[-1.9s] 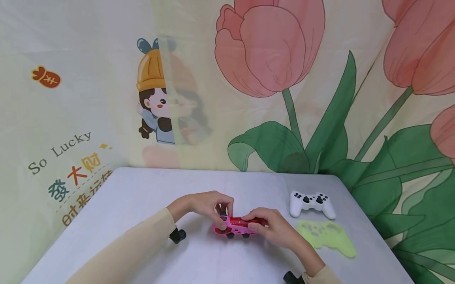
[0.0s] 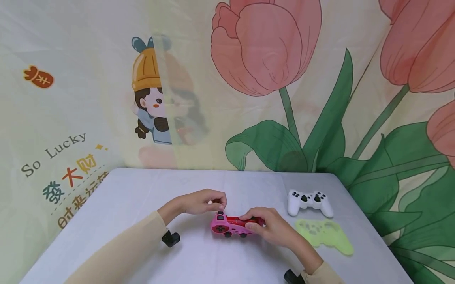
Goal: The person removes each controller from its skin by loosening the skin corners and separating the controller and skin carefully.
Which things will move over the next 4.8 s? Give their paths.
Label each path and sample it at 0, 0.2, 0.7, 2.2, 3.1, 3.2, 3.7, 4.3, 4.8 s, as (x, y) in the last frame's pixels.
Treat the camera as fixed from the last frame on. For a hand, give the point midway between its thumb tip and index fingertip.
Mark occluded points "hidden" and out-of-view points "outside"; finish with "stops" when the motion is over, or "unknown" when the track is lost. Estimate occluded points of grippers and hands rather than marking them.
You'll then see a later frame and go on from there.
right hand: (241, 225) (240, 225) (240, 224) (239, 220) (238, 218) stops

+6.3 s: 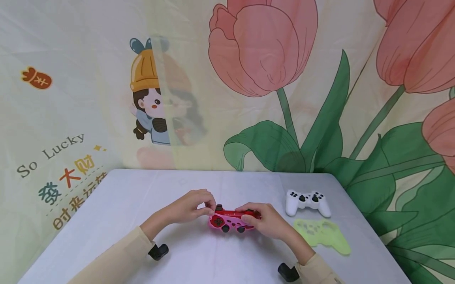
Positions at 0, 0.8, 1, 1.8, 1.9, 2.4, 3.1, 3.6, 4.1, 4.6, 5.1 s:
left hand: (211, 215) (211, 215) (211, 215) (211, 214) (211, 214) (210, 215) (212, 216) (213, 215) (212, 215) (209, 217) (205, 223)

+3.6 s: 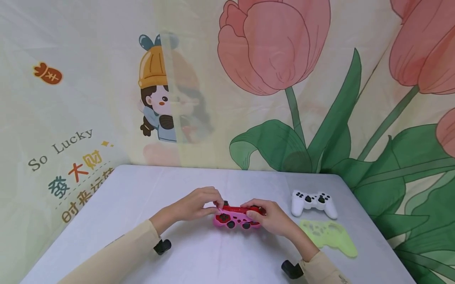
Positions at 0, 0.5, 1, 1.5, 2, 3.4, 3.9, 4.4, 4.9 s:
left hand: (219, 214) (218, 213) (215, 215) (211, 221) (209, 224) (217, 218) (224, 213) stops

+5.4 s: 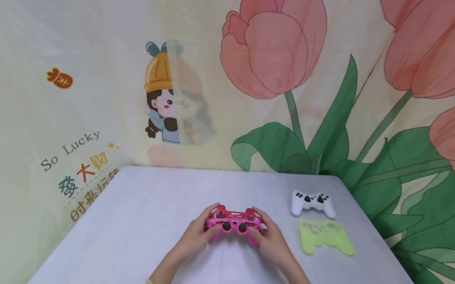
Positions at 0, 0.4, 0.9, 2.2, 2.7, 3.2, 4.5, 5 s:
right hand: (247, 218) (245, 220) (245, 221) (238, 225) (238, 224) (239, 223) (241, 237) (241, 232)

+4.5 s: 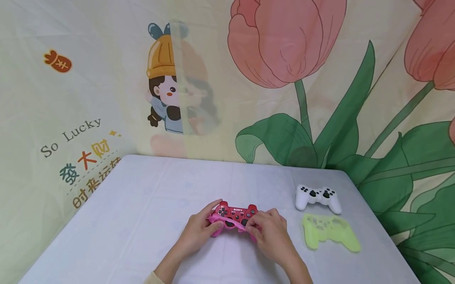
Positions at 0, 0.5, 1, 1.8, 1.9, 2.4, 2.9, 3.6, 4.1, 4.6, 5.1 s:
pink silicone controller skin: (234, 224) (235, 224) (235, 224) (225, 224) stops
right hand: (245, 231) (245, 226) (245, 224) (231, 219) (230, 220) (230, 220) (230, 219) (232, 219) (232, 224) (232, 232) (231, 231)

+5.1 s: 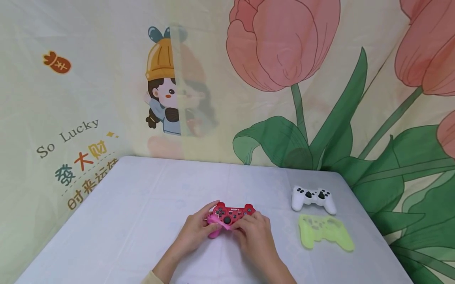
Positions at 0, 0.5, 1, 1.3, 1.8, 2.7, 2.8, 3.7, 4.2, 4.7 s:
pink silicone controller skin: (223, 226) (224, 225) (232, 225) stops
left hand: (219, 214) (219, 214) (219, 213) (219, 213) (218, 213) (215, 215) (214, 217) (213, 219) (211, 222) (213, 224)
right hand: (229, 231) (229, 228) (240, 220) (248, 219) (247, 221) (249, 221) (248, 221) (246, 224) (247, 225) (246, 229)

